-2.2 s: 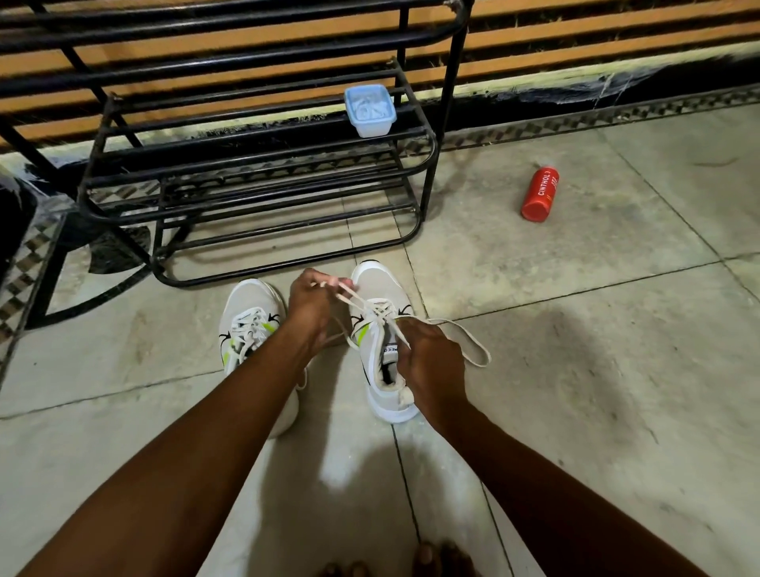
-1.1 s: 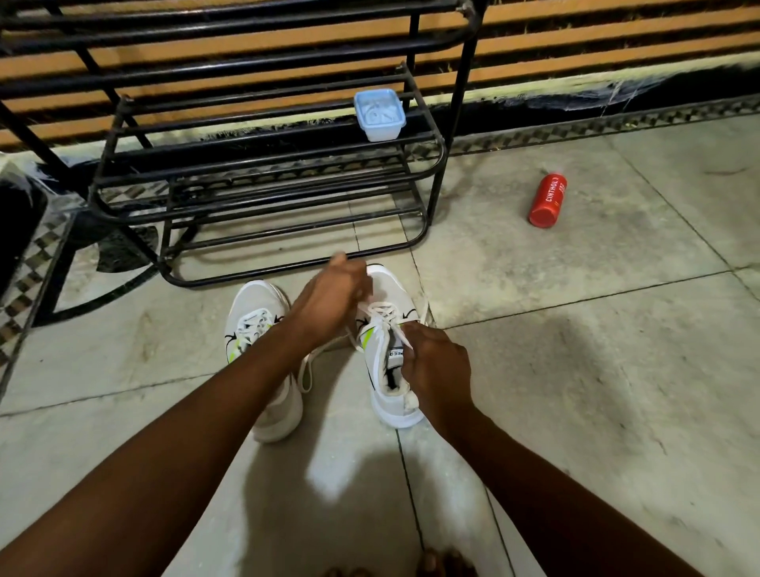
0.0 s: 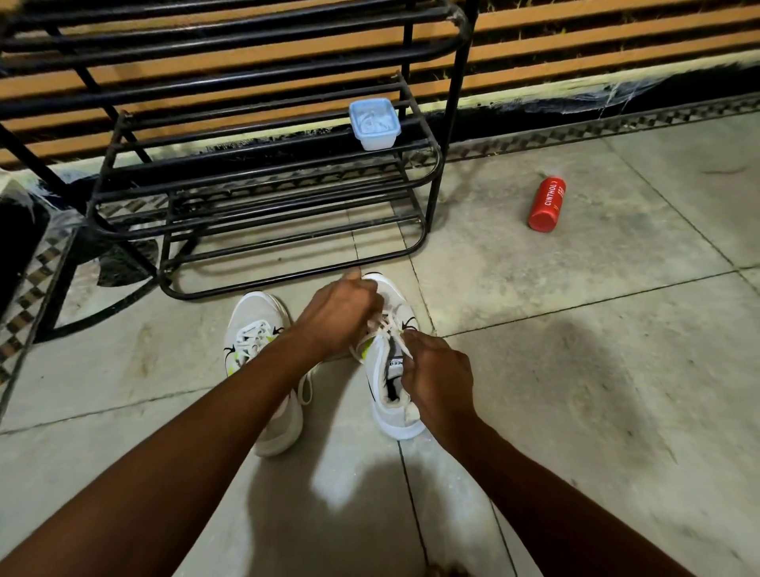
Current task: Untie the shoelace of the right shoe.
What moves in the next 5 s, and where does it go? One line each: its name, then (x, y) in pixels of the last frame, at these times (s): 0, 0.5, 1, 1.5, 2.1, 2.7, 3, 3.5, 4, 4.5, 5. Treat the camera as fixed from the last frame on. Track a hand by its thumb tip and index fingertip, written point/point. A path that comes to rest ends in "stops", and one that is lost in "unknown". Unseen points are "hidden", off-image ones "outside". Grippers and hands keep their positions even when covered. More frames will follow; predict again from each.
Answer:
white shoelace: (386, 324) (376, 325) (373, 322) (378, 324) (381, 320) (383, 321) (388, 321) (400, 316) (396, 321) (410, 310) (395, 325)
left hand: (362, 316)/(373, 318) (341, 274)/(347, 295) (368, 359)/(359, 304) (387, 349)/(359, 299) (395, 376)/(371, 314) (400, 381)/(373, 316) stops
right hand: (410, 362)/(404, 335) (411, 367)/(407, 344) (411, 365)/(405, 354) (393, 348)/(389, 321) (400, 310)/(402, 316) (391, 303)/(396, 313) (397, 315)/(406, 316) (440, 280)/(439, 294) (419, 322)/(420, 328) (448, 267)/(445, 268) (418, 326)/(419, 324)

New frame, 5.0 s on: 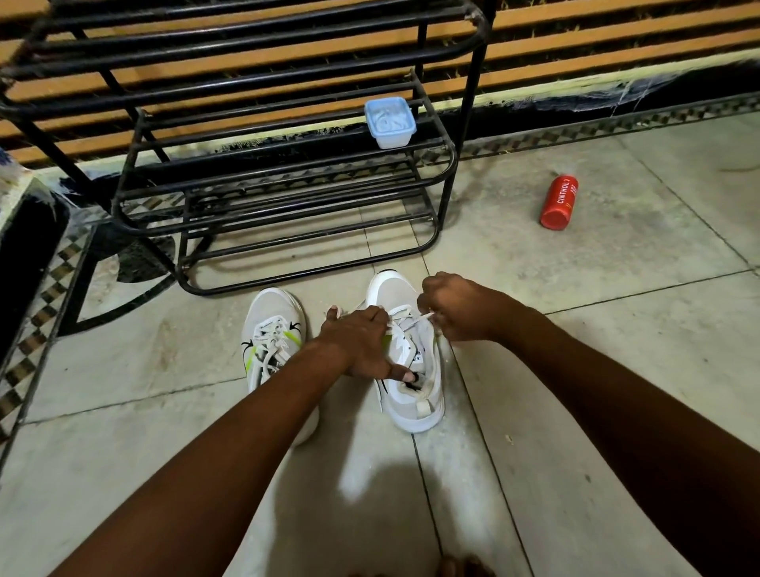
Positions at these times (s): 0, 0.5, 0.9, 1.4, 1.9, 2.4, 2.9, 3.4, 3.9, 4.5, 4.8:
white shoelace: (411, 321) (414, 309) (407, 319) (417, 312) (414, 315) (422, 309) (405, 320) (410, 318) (411, 323) (405, 318) (417, 321)
left hand: (417, 377)/(387, 313) (414, 376)/(386, 310) (414, 378)/(387, 312) (414, 376)/(386, 311) (414, 378)/(386, 311) (416, 378)/(387, 315) (407, 351)/(385, 305) (408, 341)/(384, 313) (398, 317)/(403, 319) (375, 317)/(385, 313) (407, 323)/(409, 315)
right hand: (433, 322)/(433, 320) (437, 252)/(437, 254) (434, 312)/(431, 311) (438, 243)/(432, 247) (433, 305)/(437, 303) (465, 280)/(458, 289) (421, 321)/(418, 321) (428, 317)/(439, 317) (422, 349)/(427, 338) (424, 351)/(424, 336) (426, 346)/(426, 331)

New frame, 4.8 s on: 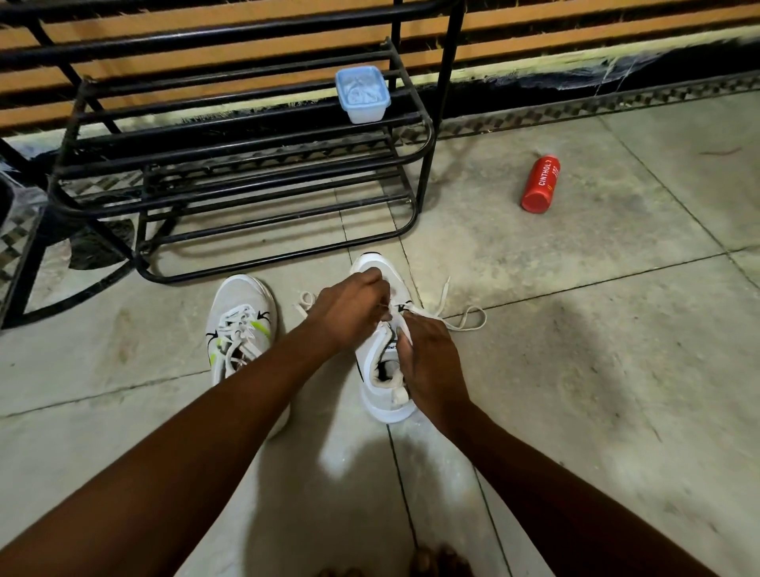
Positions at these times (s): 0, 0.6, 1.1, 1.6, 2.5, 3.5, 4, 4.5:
white shoelace: (393, 308) (376, 303) (390, 308) (391, 306) (393, 305) (372, 302) (351, 292) (351, 297)
left hand: (383, 310)/(385, 302) (341, 284)/(343, 274) (377, 306)/(385, 308) (369, 298)/(378, 297) (380, 304)/(377, 297) (354, 291)/(358, 291) (293, 245)/(296, 238) (315, 247)/(329, 248)
right hand: (402, 334)/(402, 318) (405, 335)/(405, 323) (405, 337)/(406, 319) (405, 338)/(405, 320) (401, 341)/(404, 325) (414, 349)/(412, 346) (409, 368)/(411, 350) (415, 360)/(413, 349)

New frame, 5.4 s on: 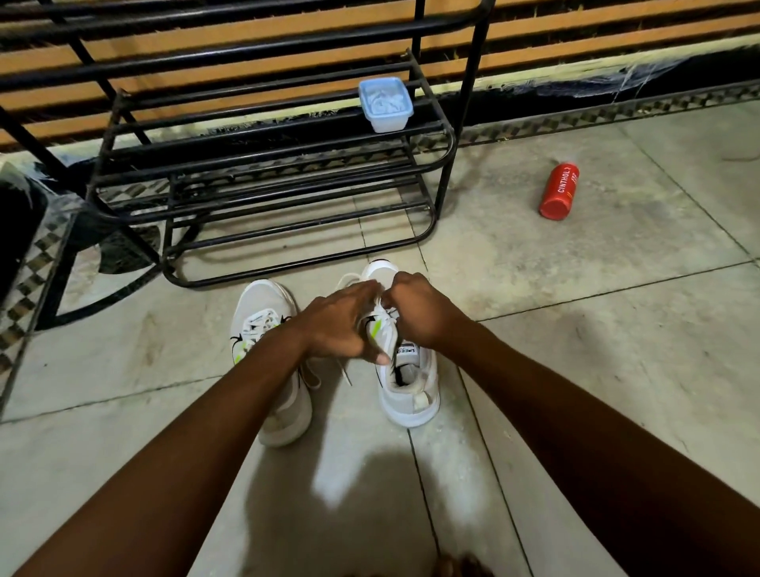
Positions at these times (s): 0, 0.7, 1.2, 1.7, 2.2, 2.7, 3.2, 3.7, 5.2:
white shoelace: (381, 309) (388, 309) (398, 307) (407, 301) (412, 295) (401, 306) (410, 295) (403, 302) (397, 304)
left hand: (391, 361)/(385, 291) (402, 377)/(381, 286) stops
right hand: (397, 322)/(389, 308) (400, 308)/(396, 310) (406, 297)/(407, 291) (429, 271)/(430, 290) (446, 258)/(440, 263) (420, 300)/(423, 299) (444, 229)/(443, 242) (424, 269)/(417, 265) (417, 291)/(412, 288)

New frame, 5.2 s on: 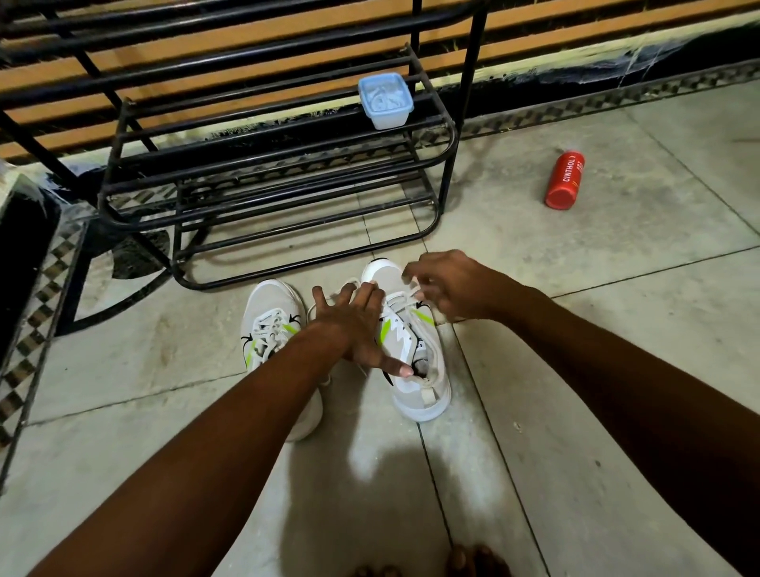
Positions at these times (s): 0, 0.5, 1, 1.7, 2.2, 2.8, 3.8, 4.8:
left hand: (411, 373)/(381, 290) (410, 373)/(380, 288) (412, 373)/(380, 288) (408, 371)/(381, 289) (409, 370)/(380, 288) (404, 359)/(381, 291) (358, 299)/(372, 290) (309, 175)/(316, 168)
right hand: (422, 286)/(417, 283) (452, 265)/(443, 267) (414, 296)/(402, 292) (412, 310)/(404, 315) (396, 310)/(406, 308) (445, 295)/(441, 300) (425, 347)/(415, 314) (416, 342)/(415, 330)

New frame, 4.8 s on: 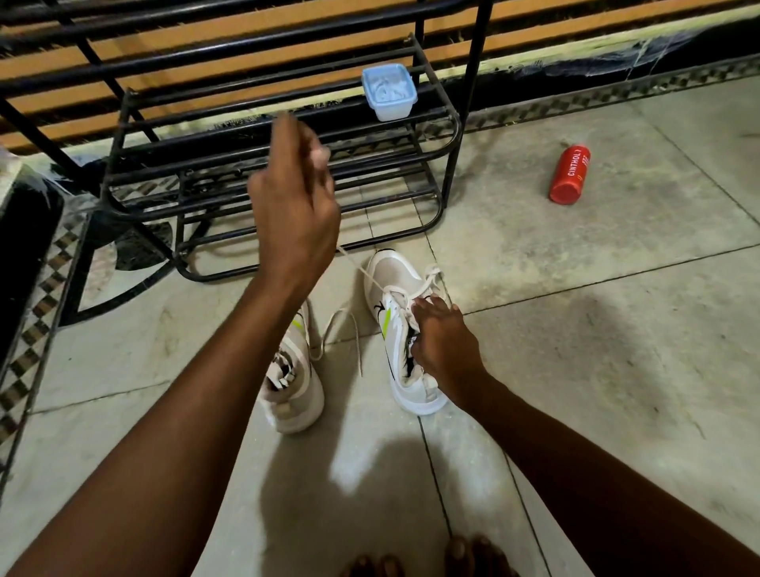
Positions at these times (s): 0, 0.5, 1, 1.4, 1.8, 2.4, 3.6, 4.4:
left hand: (312, 165)/(319, 158) (350, 276)/(341, 278) (351, 260)/(353, 282) (335, 228)/(353, 254) (367, 235)/(383, 231) (357, 264)/(372, 266) (348, 256)/(356, 260) (374, 299)/(373, 281)
right hand: (417, 336)/(417, 324) (421, 346)/(417, 324) (416, 344)/(415, 319) (416, 342)/(413, 317) (415, 343)/(416, 325) (417, 342)/(418, 328) (408, 331)/(411, 314) (420, 313)/(418, 305)

